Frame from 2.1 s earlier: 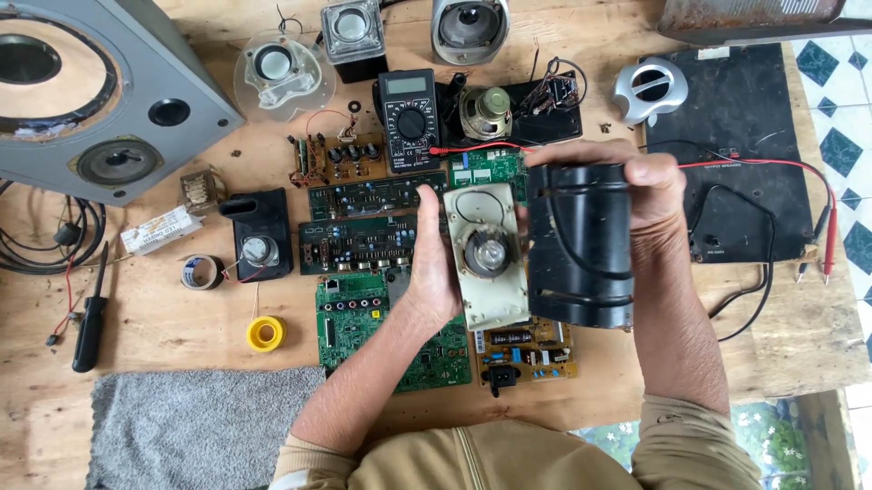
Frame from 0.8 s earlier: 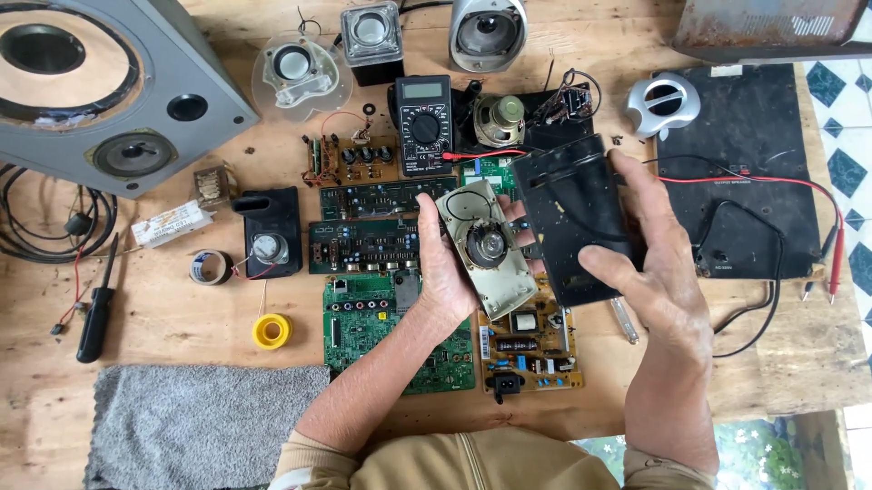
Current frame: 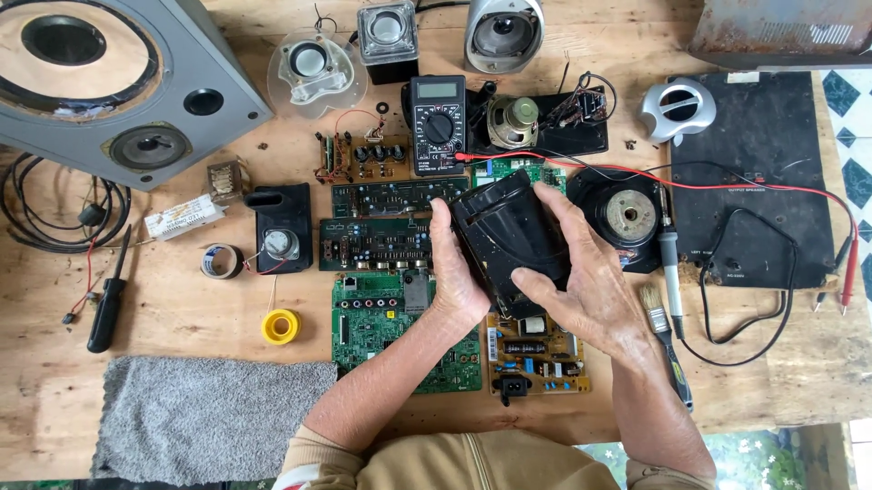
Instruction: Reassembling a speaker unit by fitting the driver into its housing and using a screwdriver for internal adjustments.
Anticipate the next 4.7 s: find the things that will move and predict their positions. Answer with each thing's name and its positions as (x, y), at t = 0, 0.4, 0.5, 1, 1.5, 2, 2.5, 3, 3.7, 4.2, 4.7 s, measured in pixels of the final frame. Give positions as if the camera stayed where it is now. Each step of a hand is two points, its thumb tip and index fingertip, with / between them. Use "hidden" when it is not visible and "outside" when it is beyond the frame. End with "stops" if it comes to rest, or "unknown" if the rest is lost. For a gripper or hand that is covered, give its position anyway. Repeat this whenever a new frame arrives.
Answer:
black plastic speaker housing: (510, 245) (511, 238) (515, 234) (517, 228) (506, 230) (489, 229) (471, 222) (470, 204) (478, 203) (470, 186) (464, 185)
left hand: (434, 208)/(508, 199) (433, 203)/(501, 197) (434, 204)/(498, 197) (449, 198)/(502, 194) (438, 192)/(494, 193) (418, 191)/(475, 191) (397, 190)/(451, 184) (404, 190)/(450, 175) (426, 210)/(412, 173) (393, 185)/(452, 166) (397, 177)/(468, 162)
right hand: (519, 271)/(542, 187) (523, 260)/(544, 175) (532, 253)/(549, 168) (530, 250)/(553, 163) (519, 254)/(539, 167) (499, 251)/(518, 160) (482, 249)/(505, 157) (488, 230)/(495, 132) (490, 237)/(492, 130) (509, 268)/(512, 127) (491, 255)/(504, 179)

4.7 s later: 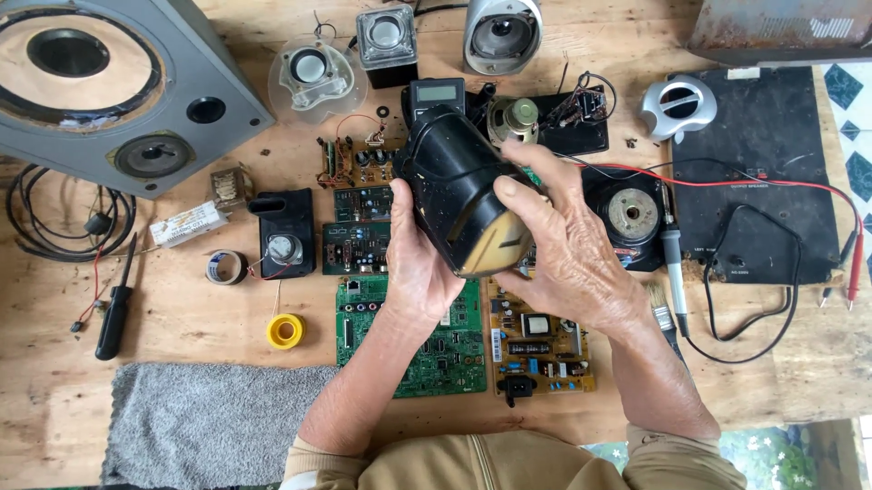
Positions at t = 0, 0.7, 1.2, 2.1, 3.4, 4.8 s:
black plastic speaker housing: (463, 191) (477, 182) (492, 193) (518, 218) (537, 210) (532, 201)
left hand: (397, 183)/(467, 167) (413, 181)/(450, 148) (482, 233)/(422, 182) (546, 284)/(485, 201) (558, 262)/(495, 171) (496, 218)/(474, 156)
right hand: (492, 259)/(503, 184) (498, 243)/(551, 178) (491, 273)/(539, 173) (498, 296)/(555, 156) (574, 245)/(557, 155) (592, 213)/(575, 144)

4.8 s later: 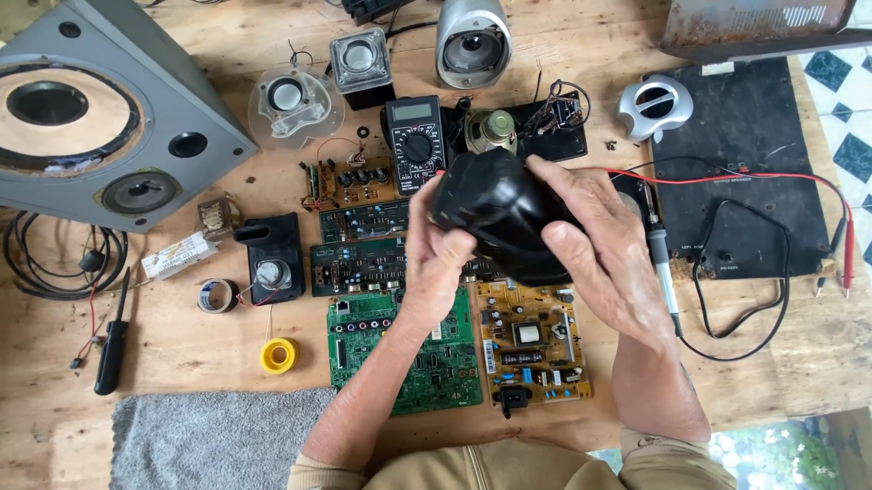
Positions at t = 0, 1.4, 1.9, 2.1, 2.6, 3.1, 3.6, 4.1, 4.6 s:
black plastic speaker housing: (501, 215) (475, 223) (480, 216) (481, 217) (495, 230) (491, 231) (483, 222) (445, 203) (459, 216)
left hand: (468, 233)/(447, 173) (482, 242)/(444, 182) (504, 263)/(448, 170) (505, 266)/(449, 171) (525, 276)/(469, 180) (523, 280)/(474, 196) (498, 250)/(474, 200) (451, 225)/(437, 186) (465, 226)/(462, 194)
right hand: (555, 227)/(536, 157) (471, 261)/(500, 152) (479, 243)/(499, 150) (501, 241)/(501, 157) (500, 232)/(490, 178) (495, 223)/(504, 168) (589, 238)/(573, 164) (729, 295)/(733, 277) (625, 322)/(639, 318)

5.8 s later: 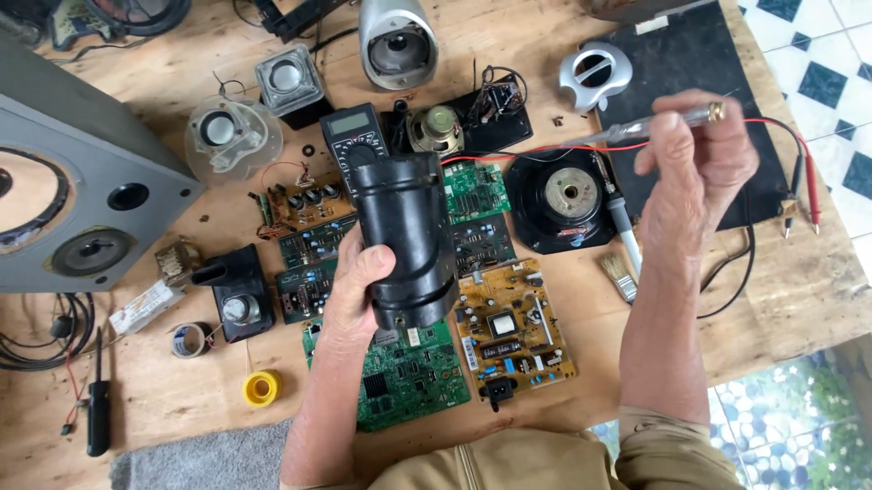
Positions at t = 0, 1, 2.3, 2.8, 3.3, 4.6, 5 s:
black plastic speaker housing: (405, 241) (398, 242) (379, 233) stops
clear-handled tester screwdriver: (643, 128) (615, 94) (607, 100) (609, 100) (623, 98) (611, 101) (604, 91)
left hand: (392, 254)/(414, 209) (393, 261)/(402, 203) (363, 247)/(383, 209) (367, 247)/(387, 207) (363, 247)/(384, 206) (372, 256)/(380, 205) (371, 251)/(378, 208)
right hand: (671, 113)/(661, 110) (564, 113)/(560, 102) (563, 126)/(562, 110) (569, 126)/(571, 112) (572, 113)/(586, 99) (563, 122)/(567, 109) (559, 117)/(560, 110)

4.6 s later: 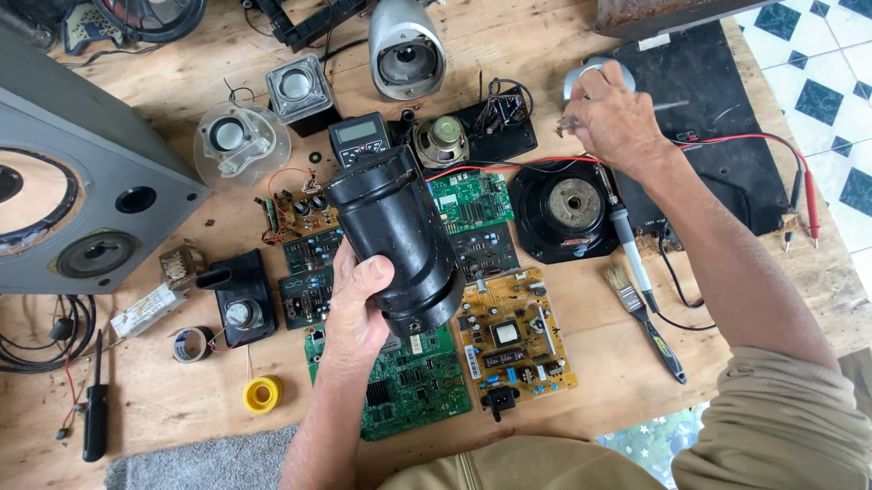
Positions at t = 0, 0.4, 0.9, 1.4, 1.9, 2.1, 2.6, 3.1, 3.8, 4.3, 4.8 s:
black plastic speaker housing: (395, 242) (394, 239) (398, 240) (399, 239) (401, 240) (401, 238) (400, 238) (396, 240) (390, 263) stops
clear-handled tester screwdriver: (621, 114) (613, 105) (615, 104) (616, 105) (611, 108) (604, 106) (600, 107) (598, 106) (518, 252) (495, 262) (490, 269)
left hand: (388, 263)/(395, 212) (386, 258)/(392, 215) (390, 258)/(395, 214) (390, 256)/(394, 213) (393, 256)/(399, 215) (390, 255)/(400, 213) (391, 252)/(401, 209) (386, 257)/(402, 209) (389, 314)/(390, 230) (412, 307)/(379, 212) (406, 299)/(377, 213)
right hand: (571, 134)/(576, 121) (567, 129)/(569, 122) (568, 129)/(571, 122) (566, 127)/(570, 121) (569, 126)/(567, 116) (562, 130)/(564, 121) (556, 132)/(558, 121) (552, 128)/(556, 112) (488, 274)/(485, 273) (457, 285)/(460, 283) (453, 275)/(462, 264)

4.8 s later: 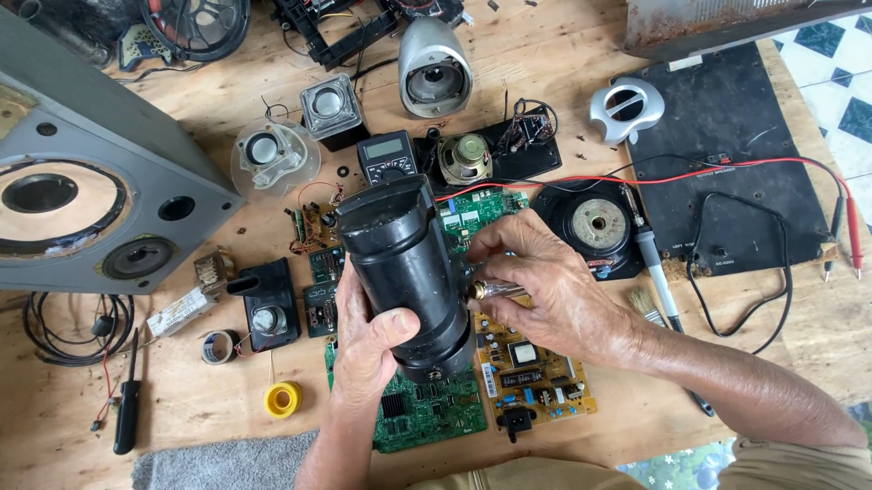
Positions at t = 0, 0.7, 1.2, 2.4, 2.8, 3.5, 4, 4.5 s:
black plastic speaker housing: (407, 276) (411, 290) (417, 293) (425, 294) (427, 295) (422, 277) (410, 260) (396, 258)
clear-handled tester screwdriver: (507, 290) (507, 291) (506, 274) (655, 320) (629, 360) (554, 298) (515, 286) (515, 284)
left hand: (423, 319)/(397, 232) (420, 319)/(417, 242) (414, 306)/(420, 247) (402, 315)/(428, 257) (406, 319)/(433, 255) (402, 296)/(431, 244) (403, 287)/(415, 220) (399, 283)/(393, 214)
right hand: (469, 294)/(479, 284) (461, 319)/(475, 304) (470, 328)/(486, 308) (658, 340)/(613, 326) (683, 400)/(614, 386) (587, 316)/(542, 306) (531, 301)/(505, 287) (523, 300)/(532, 271)

